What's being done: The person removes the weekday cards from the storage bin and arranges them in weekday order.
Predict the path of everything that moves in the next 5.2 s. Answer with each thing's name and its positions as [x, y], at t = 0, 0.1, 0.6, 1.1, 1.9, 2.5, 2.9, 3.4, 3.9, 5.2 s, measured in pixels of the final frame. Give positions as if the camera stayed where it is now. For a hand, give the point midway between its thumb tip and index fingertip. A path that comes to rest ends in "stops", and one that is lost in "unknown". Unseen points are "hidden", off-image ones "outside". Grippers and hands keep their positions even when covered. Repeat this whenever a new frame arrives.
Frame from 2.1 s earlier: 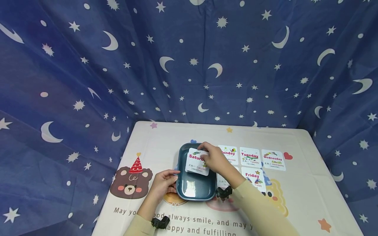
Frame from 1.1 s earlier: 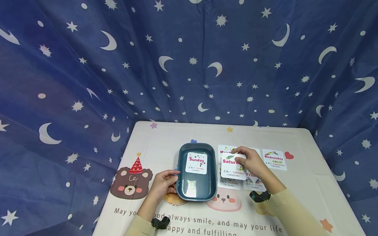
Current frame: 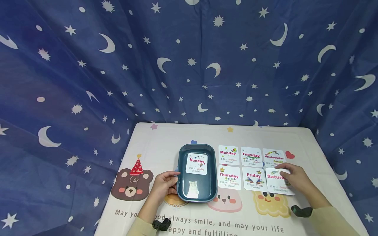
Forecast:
right hand: [278, 171] [278, 171] [279, 172] [281, 173] [277, 169] [253, 161] [236, 156] [215, 153] [199, 157] [192, 161]

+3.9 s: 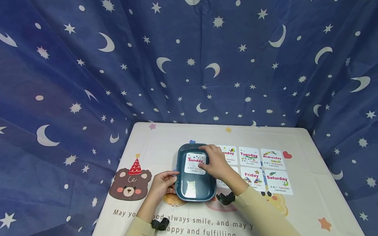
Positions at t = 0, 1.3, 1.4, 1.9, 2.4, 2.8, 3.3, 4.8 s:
Sunday flashcard: [196, 163] [195, 163] [195, 163] [194, 163] [193, 163] [192, 162] [192, 161] [220, 169]
right hand: [198, 156] [191, 160] [191, 160] [190, 162] [192, 158] [190, 156] [190, 154] [219, 162]

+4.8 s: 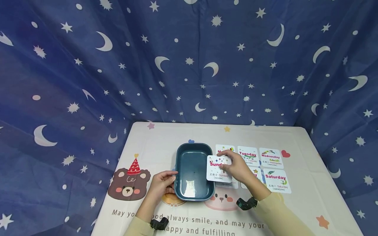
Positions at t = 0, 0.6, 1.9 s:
Sunday flashcard: [219, 168] [232, 179] [230, 201]
right hand: [218, 161] [231, 170] [228, 194]

